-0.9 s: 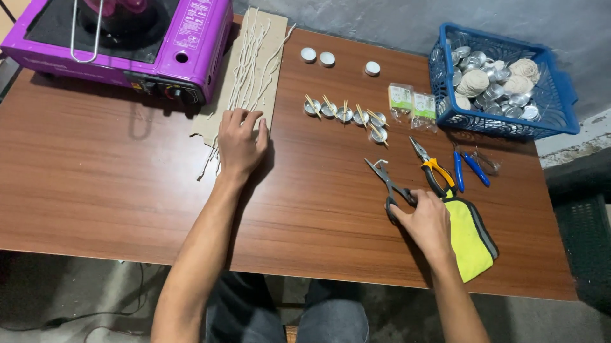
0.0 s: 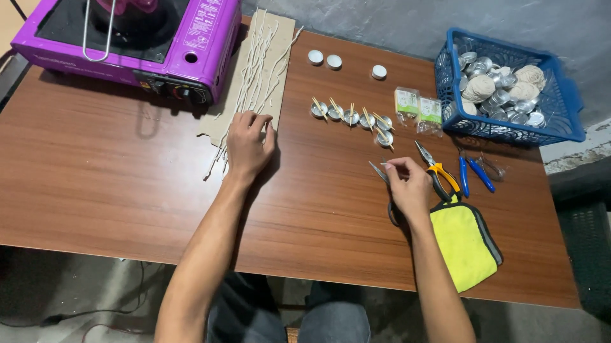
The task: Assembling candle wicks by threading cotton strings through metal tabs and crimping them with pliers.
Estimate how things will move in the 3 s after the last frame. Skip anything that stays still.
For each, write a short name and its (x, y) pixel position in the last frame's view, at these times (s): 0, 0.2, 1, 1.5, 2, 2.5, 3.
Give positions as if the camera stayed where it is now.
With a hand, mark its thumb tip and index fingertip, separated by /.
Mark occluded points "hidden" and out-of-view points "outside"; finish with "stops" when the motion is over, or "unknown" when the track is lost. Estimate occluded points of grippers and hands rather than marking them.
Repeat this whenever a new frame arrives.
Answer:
black-handled scissors: (391, 189) (391, 189) (408, 183) (502, 217) (495, 210) (500, 218) (500, 218)
short white wick piece: (386, 165) (363, 165) stops
right hand: (389, 168)/(388, 164) (364, 172)/(366, 166) (402, 189)/(409, 188) (502, 223)/(504, 226) (486, 201)/(487, 200) (414, 131)/(410, 124) (408, 123)/(410, 116)

